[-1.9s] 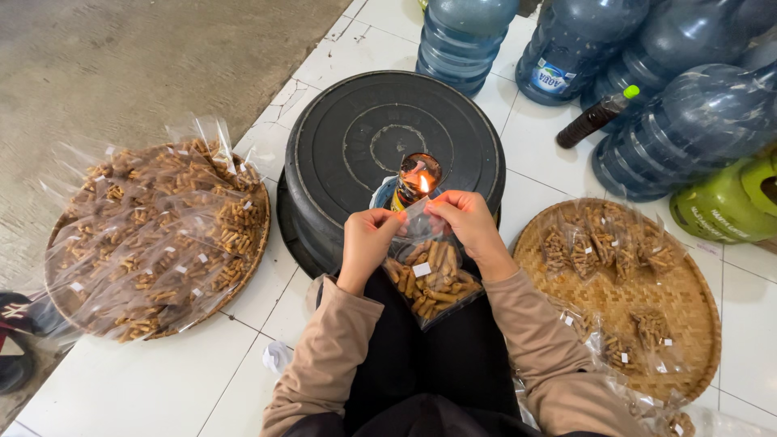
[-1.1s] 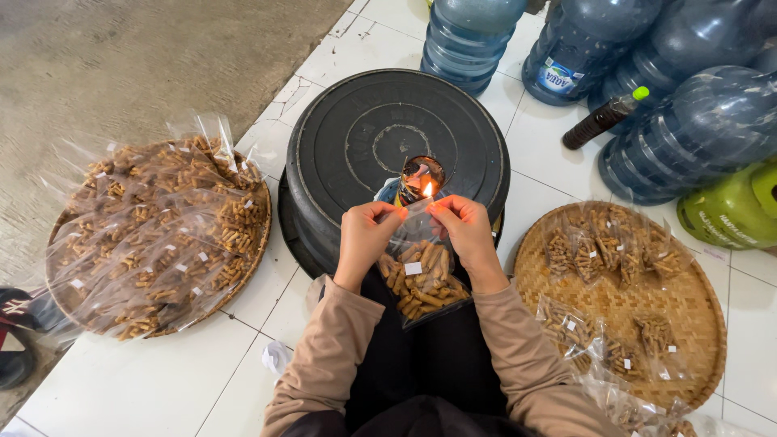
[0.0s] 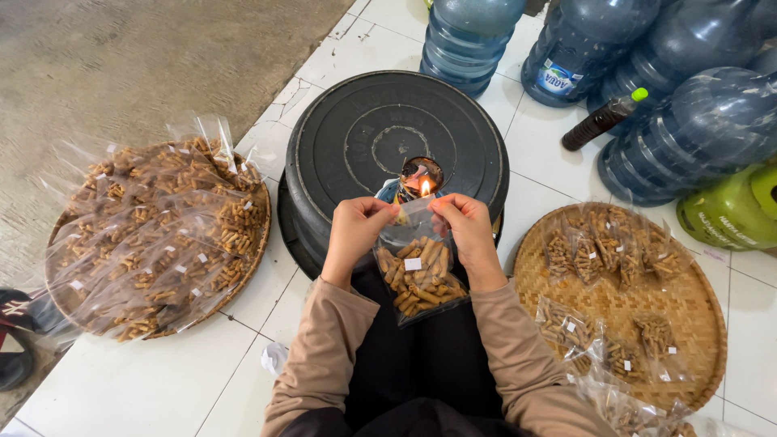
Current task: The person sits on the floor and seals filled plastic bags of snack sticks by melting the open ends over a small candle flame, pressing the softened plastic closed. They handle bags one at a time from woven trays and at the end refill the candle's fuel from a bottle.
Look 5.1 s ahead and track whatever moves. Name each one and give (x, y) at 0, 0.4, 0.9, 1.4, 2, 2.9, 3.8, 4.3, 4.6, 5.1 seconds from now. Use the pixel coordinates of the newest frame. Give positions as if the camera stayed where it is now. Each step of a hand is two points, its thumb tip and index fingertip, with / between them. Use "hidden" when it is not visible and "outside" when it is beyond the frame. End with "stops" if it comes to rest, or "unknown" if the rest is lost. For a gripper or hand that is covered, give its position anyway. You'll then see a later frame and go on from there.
clear plastic bag of snack sticks: (419, 265) (422, 262) (425, 262) (429, 258) (434, 255) (439, 253) (450, 252) (456, 252) (458, 252) (465, 252)
left hand: (395, 207)/(393, 211) (395, 206)/(394, 209) (394, 205)/(393, 209) (393, 203)/(392, 209) (394, 203)/(394, 206) (396, 207)/(383, 188) (408, 204)/(385, 193) (413, 202)/(386, 199) (417, 202)/(390, 198) (424, 202)/(396, 200)
right hand: (437, 202)/(432, 209) (443, 201)/(437, 207) (447, 199)/(441, 204) (452, 196)/(446, 202) (461, 195)/(455, 200) (469, 195)/(464, 199) (484, 196)/(479, 199) (490, 197)/(485, 201) (494, 197)/(488, 201) (502, 198)/(497, 202)

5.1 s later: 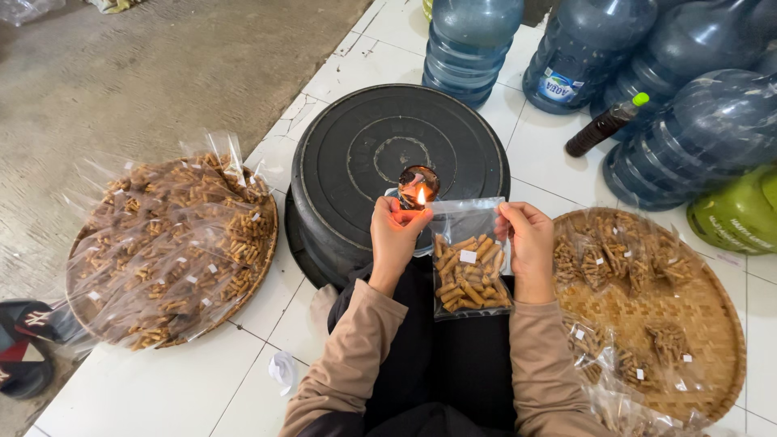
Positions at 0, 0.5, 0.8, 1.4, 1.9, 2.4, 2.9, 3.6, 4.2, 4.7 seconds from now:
clear plastic bag of snack sticks: (470, 260) (466, 259) (459, 259) (441, 263) (424, 266) (413, 270) (416, 271) (432, 264) (450, 264) (451, 265)
left hand: (428, 211)/(400, 209) (420, 213)/(394, 210) (412, 211)/(387, 210) (391, 221)/(367, 217) (371, 226)/(351, 224) (360, 236)/(339, 236) (365, 234)/(344, 233) (393, 213)/(370, 213) (416, 209)/(390, 209) (414, 215)/(387, 215)
right hand: (506, 206)/(501, 209) (500, 204)/(494, 208) (492, 202)/(486, 206) (466, 203)/(461, 207) (443, 203)/(439, 209) (427, 209)/(422, 216) (434, 211)/(429, 216) (464, 210)/(458, 214) (486, 209)/(480, 213) (483, 208)/(478, 213)

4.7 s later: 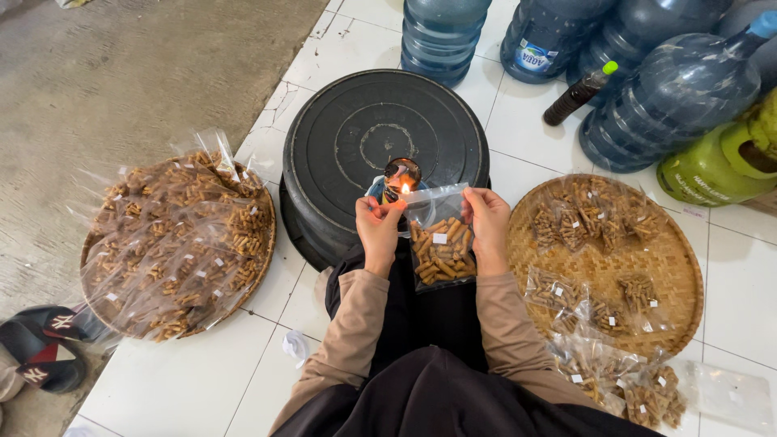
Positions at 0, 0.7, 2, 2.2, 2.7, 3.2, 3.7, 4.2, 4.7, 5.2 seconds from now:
clear plastic bag of snack sticks: (441, 239) (422, 244) (430, 245) (417, 248) (405, 252) (417, 271) (412, 264) (413, 256) (427, 255) (449, 262)
left hand: (402, 196)/(378, 198) (373, 212)/(351, 215) (404, 238)/(384, 250) (415, 250)/(385, 257) (378, 246)/(359, 261) (417, 263)/(397, 277) (401, 259)/(388, 276) (390, 250)/(378, 264) (400, 246)/(384, 258) (414, 238)/(395, 243)
right hand: (467, 184)/(463, 189) (438, 188)/(435, 192) (441, 254)/(469, 222) (400, 272)/(400, 232) (442, 247)/(448, 216) (420, 275)/(413, 260) (411, 262)/(413, 256) (419, 256)/(420, 236) (441, 252)/(446, 228) (488, 242)/(481, 239)

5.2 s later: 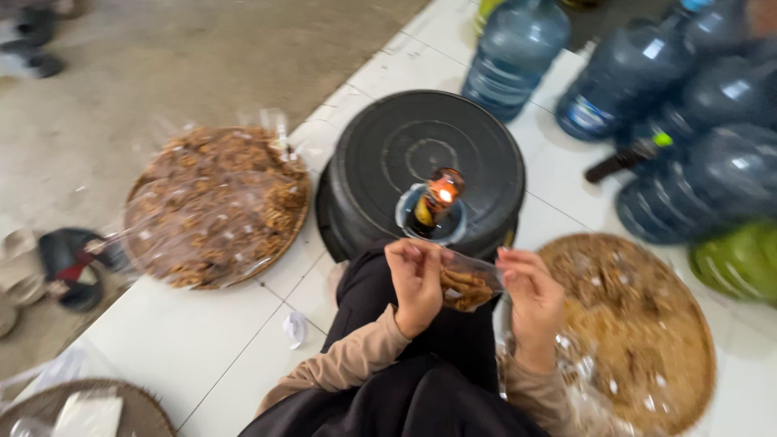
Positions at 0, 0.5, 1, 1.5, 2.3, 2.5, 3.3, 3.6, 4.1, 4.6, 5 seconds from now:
clear plastic bag of snack sticks: (465, 283) (498, 333) outside hidden hidden hidden hidden hidden hidden hidden hidden
clear plastic bag of snack sticks: (571, 273) (571, 273) (571, 273) (571, 273) (557, 283) (568, 279) (528, 315) (499, 308) (447, 292) (431, 299) (423, 283)
single golden snack stick: hidden hidden hidden hidden hidden hidden hidden hidden hidden (441, 264) (414, 245)
left hand: (436, 251)/(417, 251) (483, 288)/(472, 270) (482, 317)/(485, 305) (490, 353)/(498, 342) (500, 358)/(503, 344) (500, 360)/(505, 343) (495, 266)/(504, 276) (465, 268)/(479, 240) (427, 265)/(424, 231) (430, 273)/(429, 262) (412, 262)/(419, 261)
right hand: (508, 272)/(501, 269) (529, 322)/(511, 316) (574, 427)/(579, 434) (513, 286)/(521, 275) (564, 290)/(581, 287) (574, 295)/(578, 287) (559, 301)/(529, 266) (513, 287)/(488, 252) (424, 265)/(419, 239) (435, 262)/(412, 249) (457, 270)/(448, 262)

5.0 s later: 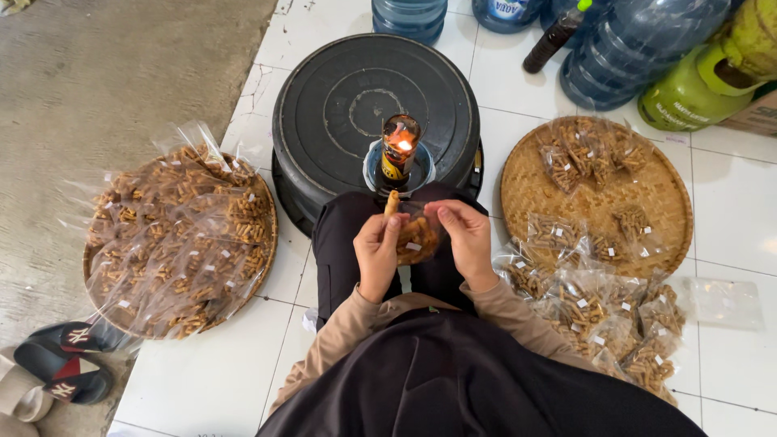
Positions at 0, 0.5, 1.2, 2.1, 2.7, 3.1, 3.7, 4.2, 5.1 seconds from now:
clear plastic bag of snack sticks: (416, 235) (422, 225) (366, 245) (319, 168) (358, 187) (423, 243) (420, 261) (414, 248) (416, 250)
single golden snack stick: (392, 203) (416, 190) hidden hidden (393, 258) (435, 220) hidden hidden hidden
left hand: (396, 219)/(402, 215) (413, 253)/(393, 189) (383, 250)/(380, 236) (355, 193)/(338, 171) (376, 212)/(364, 183) (425, 271)/(423, 246) (406, 242)/(393, 236) (393, 236)/(392, 221) (402, 215)/(402, 211)
right hand: (441, 209)/(430, 205) (448, 209)/(436, 204) (481, 203)/(462, 198) (387, 262)/(380, 261) (381, 255)/(381, 246) (450, 233)/(451, 206) (439, 227)/(438, 228) (452, 218)/(447, 201) (429, 213)/(424, 202)

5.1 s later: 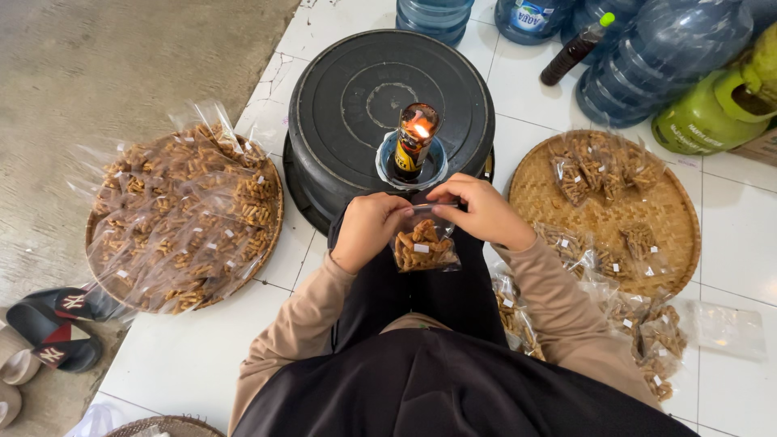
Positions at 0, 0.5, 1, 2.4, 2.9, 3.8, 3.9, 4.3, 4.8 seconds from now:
clear plastic bag of snack sticks: (424, 240) (420, 243) (425, 249) (432, 239) (438, 235) (436, 215) (436, 216) (431, 216) (387, 241)
left hand: (410, 210)/(410, 206) (408, 217)/(407, 212) (361, 225)/(356, 212) (418, 204)/(428, 206) (414, 189)/(424, 195) (406, 171)/(421, 178) (406, 172)/(420, 179) (406, 171)/(416, 179) (357, 225)/(363, 232)
right hand: (437, 210)/(433, 199) (422, 214)/(422, 218) (433, 230)/(433, 233) (450, 188)/(447, 192) (424, 189)/(422, 185) (435, 156)/(432, 159) (435, 157)/(433, 161) (437, 158)/(435, 161) (537, 164)/(538, 153)

